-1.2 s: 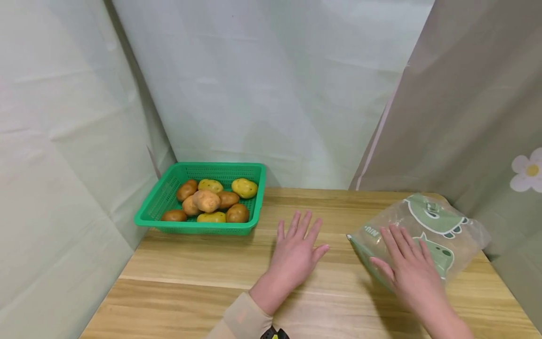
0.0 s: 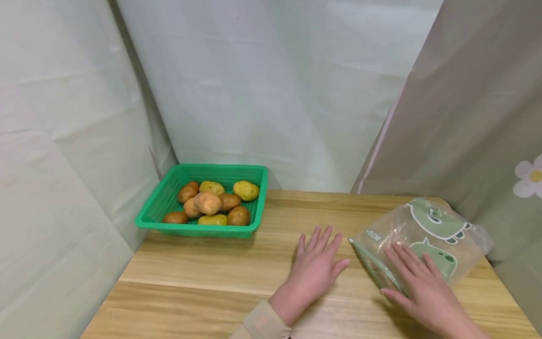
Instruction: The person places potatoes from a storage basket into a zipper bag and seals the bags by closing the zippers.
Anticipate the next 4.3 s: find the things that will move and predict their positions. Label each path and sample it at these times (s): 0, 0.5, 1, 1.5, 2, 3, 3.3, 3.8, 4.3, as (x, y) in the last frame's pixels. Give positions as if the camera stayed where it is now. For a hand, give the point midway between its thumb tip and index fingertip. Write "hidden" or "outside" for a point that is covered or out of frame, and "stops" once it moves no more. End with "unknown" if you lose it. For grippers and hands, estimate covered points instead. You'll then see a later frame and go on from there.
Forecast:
clear zipper bag with green dinosaur print: (421, 246) (421, 246) (421, 246) (411, 244) (398, 240) (377, 225) (372, 224) (369, 223) (362, 222)
right hand: (375, 271) (377, 268) (377, 260) (369, 247) (359, 234) (345, 211) (342, 209) (340, 208) (326, 212)

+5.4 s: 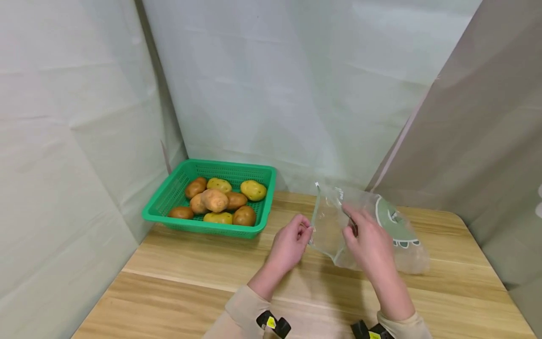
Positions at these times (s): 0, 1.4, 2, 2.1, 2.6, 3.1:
clear zipper bag with green dinosaur print: (367, 231) (373, 247) stops
left hand: (302, 230) (297, 227) (292, 217) (288, 215) (267, 204) (241, 197)

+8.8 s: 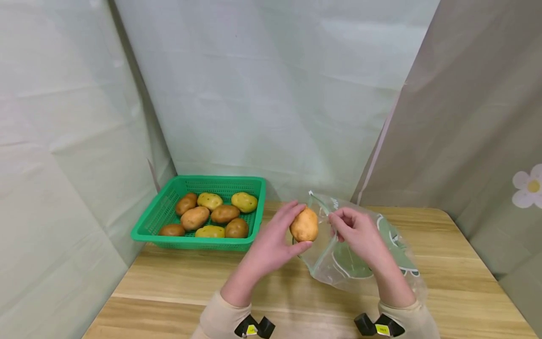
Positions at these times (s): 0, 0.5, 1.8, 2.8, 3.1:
left hand: (299, 225) (304, 232) (302, 229) (266, 214) (250, 211)

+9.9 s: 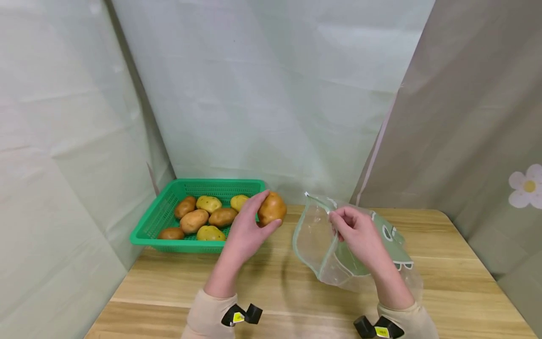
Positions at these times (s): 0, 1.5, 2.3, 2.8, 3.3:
round brown potato: (272, 209) (374, 281) stops
left hand: (266, 207) (301, 226) (290, 219) (273, 211) (248, 205)

